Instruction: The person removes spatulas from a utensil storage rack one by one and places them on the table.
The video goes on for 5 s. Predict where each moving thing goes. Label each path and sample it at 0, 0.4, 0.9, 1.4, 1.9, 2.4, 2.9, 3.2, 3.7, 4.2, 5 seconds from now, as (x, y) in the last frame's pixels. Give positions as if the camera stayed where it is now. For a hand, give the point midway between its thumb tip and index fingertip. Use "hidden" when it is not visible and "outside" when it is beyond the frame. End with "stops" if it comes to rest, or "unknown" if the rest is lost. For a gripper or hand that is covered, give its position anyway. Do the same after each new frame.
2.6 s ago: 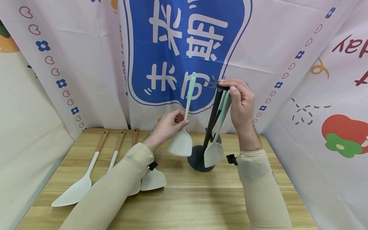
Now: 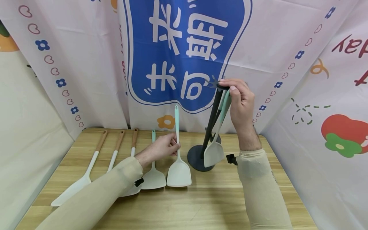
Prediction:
white spatula with mint handle: (178, 147) (178, 150) (176, 154) (175, 157) (175, 159) stops
left hand: (175, 145) (174, 149) (171, 152) (169, 155) (168, 157) (167, 159) (167, 158) (170, 149) (181, 128) (190, 110) (218, 91)
right hand: (222, 85) (222, 85) (222, 85) (221, 85) (222, 85) (222, 85) (223, 85) (224, 85) (229, 85) (235, 89) (242, 94)

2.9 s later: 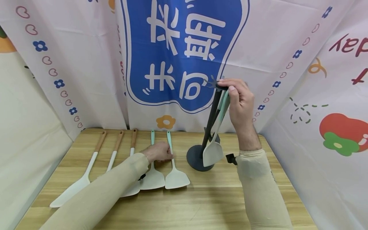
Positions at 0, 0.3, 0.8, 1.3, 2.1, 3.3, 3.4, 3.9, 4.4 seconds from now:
left hand: (166, 158) (169, 149) (180, 128) (188, 110) (216, 90) (224, 90) stops
right hand: (221, 84) (222, 85) (227, 84) (233, 88) (240, 93) (237, 109) (236, 113) (223, 123) (217, 130)

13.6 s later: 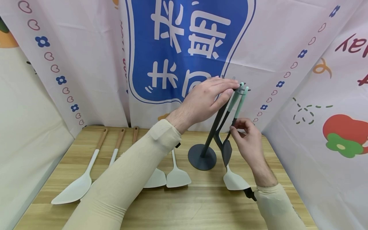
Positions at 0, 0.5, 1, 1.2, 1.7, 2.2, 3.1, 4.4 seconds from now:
black spatula with mint handle: (233, 125) (236, 125) (241, 126) (242, 127) (247, 129) (249, 135) (249, 147) (245, 156)
right hand: (227, 125) (230, 125) (235, 124) (237, 125) (242, 127) (244, 132) (243, 142) (239, 150)

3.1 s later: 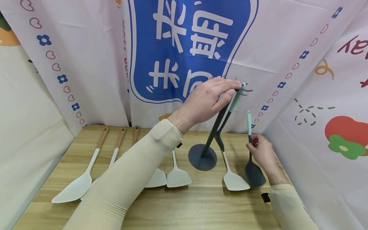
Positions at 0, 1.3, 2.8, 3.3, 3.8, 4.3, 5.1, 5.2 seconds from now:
black spatula with mint handle: (250, 148) (246, 156) (242, 158) stops
right hand: (244, 142) (240, 151) (237, 149) (239, 137) (239, 129) (234, 122) (225, 115) (224, 115)

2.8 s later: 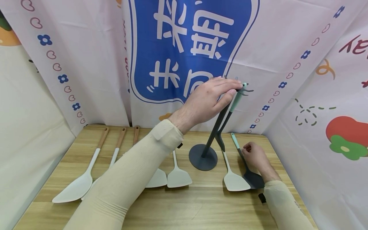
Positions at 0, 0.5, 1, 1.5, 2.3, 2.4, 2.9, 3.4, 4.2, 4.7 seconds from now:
black spatula with mint handle: (228, 118) (228, 118) (228, 118) (228, 118) (228, 118) (228, 118) (228, 118) (232, 118) (239, 120) (245, 121)
right hand: (238, 149) (240, 137) (239, 129) (235, 122) (225, 115) (225, 115) (224, 116) (228, 115) (234, 116) (240, 118)

